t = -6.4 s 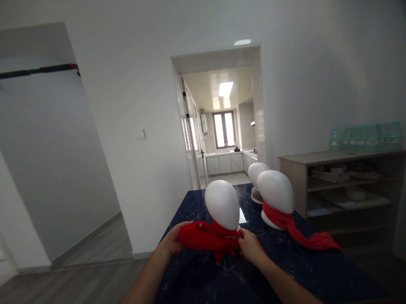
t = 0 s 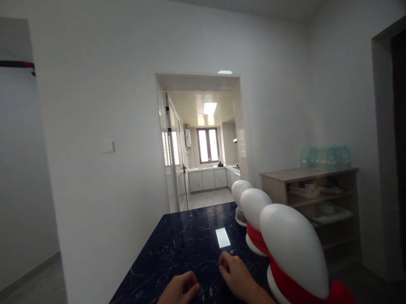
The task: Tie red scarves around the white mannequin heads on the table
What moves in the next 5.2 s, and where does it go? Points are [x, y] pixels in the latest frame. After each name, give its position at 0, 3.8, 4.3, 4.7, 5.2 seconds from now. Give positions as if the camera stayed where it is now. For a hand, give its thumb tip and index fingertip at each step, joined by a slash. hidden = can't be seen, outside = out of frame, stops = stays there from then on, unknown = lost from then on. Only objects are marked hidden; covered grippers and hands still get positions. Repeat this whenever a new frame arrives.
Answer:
deep red scarf: [299, 291] [201, 266] [203, 269] [198, 269] [201, 272]
left hand: [200, 284]/[195, 293] [197, 256]/[191, 260] unknown
right hand: [222, 268]/[219, 268] [204, 250]/[212, 250] [205, 250]/[212, 252] [219, 243]/[224, 243] [222, 239]/[225, 237]

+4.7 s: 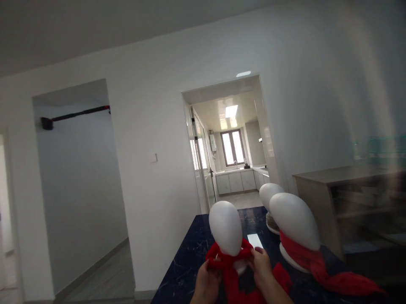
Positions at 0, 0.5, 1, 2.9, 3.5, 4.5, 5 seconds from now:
white mannequin head: [227, 233] [227, 233] [227, 233] [227, 233] [228, 253] [190, 217] [191, 218]
deep red scarf: [230, 269] [233, 272] [237, 276] [268, 265] [254, 284] hidden hidden
left hand: [212, 257]/[213, 260] [221, 257]/[214, 259] [224, 266]/[225, 262] [232, 286]/[229, 246] [237, 275]/[226, 243] [196, 228]/[189, 220] unknown
right hand: [249, 246]/[255, 247] [252, 243]/[256, 241] [249, 249]/[256, 245] [264, 258]/[265, 256] [245, 269]/[239, 261] unknown

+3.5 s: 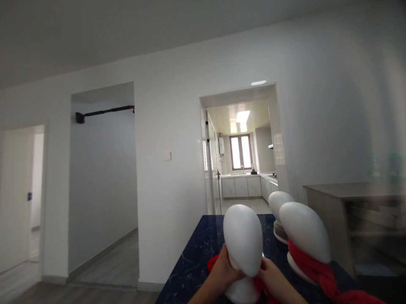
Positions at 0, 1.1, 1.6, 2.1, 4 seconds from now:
white mannequin head: [243, 248] [201, 215] stops
deep red scarf: [261, 285] hidden hidden [233, 226] [193, 238]
left hand: [245, 275]/[234, 243] [204, 227]/[197, 219] unknown

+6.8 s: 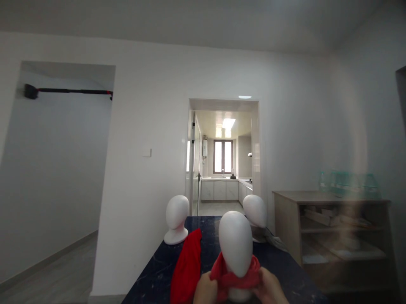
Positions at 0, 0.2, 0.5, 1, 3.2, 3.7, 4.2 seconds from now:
white mannequin head: [236, 250] [236, 250] [236, 250] [236, 251] [222, 235] [164, 235] [162, 238]
lighter red scarf: [236, 278] [213, 263] [211, 259] [210, 252] [193, 261] stops
right hand: [251, 266]/[252, 271] [261, 257]/[264, 260] [257, 238]/[264, 230] [235, 282]/[244, 256] [230, 268]/[232, 245] [235, 267]/[231, 249] [237, 265]/[234, 251]

